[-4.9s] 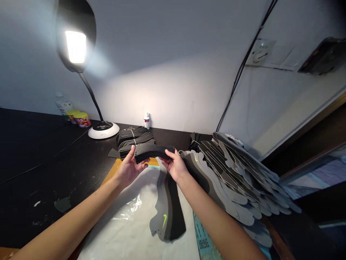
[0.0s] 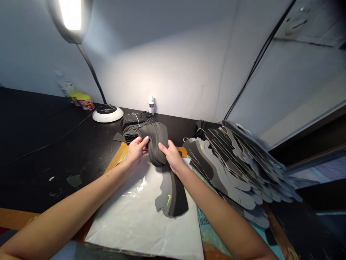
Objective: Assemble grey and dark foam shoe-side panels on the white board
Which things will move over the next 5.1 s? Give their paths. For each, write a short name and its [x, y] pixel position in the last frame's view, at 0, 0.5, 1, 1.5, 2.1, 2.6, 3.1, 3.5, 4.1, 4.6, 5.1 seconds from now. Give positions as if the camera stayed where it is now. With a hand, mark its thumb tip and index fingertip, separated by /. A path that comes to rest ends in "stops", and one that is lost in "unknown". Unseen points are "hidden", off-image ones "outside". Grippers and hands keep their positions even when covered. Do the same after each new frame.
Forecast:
stack of dark curved foam pieces: [156, 143] [154, 143] [157, 148] [156, 145] [164, 144] stops
left hand: [152, 137]/[148, 142] [150, 136]/[146, 141] [161, 151]/[159, 142] [160, 154]/[157, 142] [165, 156]/[164, 142] [164, 161]/[166, 151] [163, 160]/[164, 155] [163, 160]/[162, 155] [161, 159]/[160, 157] stops

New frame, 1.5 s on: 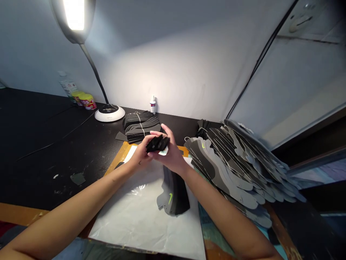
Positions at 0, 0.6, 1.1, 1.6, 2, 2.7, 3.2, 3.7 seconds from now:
stack of dark curved foam pieces: [158, 144] [166, 143] stops
left hand: [162, 153]/[159, 141] [166, 155]/[166, 141] [166, 160]/[168, 150] [165, 159]/[166, 154] [165, 159]/[164, 154] [163, 158]/[162, 156] stops
right hand: [148, 154]/[158, 126] [155, 144]/[161, 134] [151, 147]/[158, 136] [151, 146]/[157, 138] [153, 145]/[157, 135] [150, 148]/[153, 146] [152, 145]/[153, 144] [160, 139]/[163, 137]

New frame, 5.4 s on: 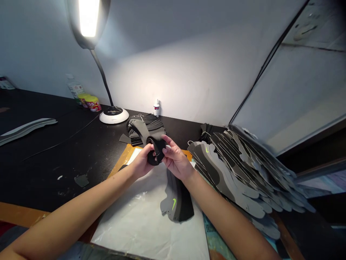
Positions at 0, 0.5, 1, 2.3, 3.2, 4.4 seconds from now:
stack of dark curved foam pieces: [153, 142] [153, 143] [151, 140] [163, 146] [167, 154] [170, 153]
right hand: [163, 149]/[162, 136] [163, 153]/[160, 135] [165, 155]/[161, 135] [168, 140]/[169, 145] [166, 145]/[163, 143] unknown

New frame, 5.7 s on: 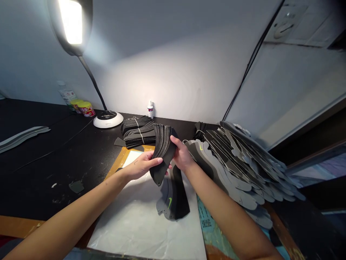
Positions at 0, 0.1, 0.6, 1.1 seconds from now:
stack of dark curved foam pieces: [163, 152] [163, 152] [175, 140] [163, 147]
left hand: [164, 159]/[165, 162] [163, 158]/[164, 163] [147, 141]/[150, 138] [144, 143]/[149, 141]
right hand: [170, 135]/[163, 146] [170, 135]/[161, 144] [176, 125]/[170, 135] [168, 165]/[179, 155]

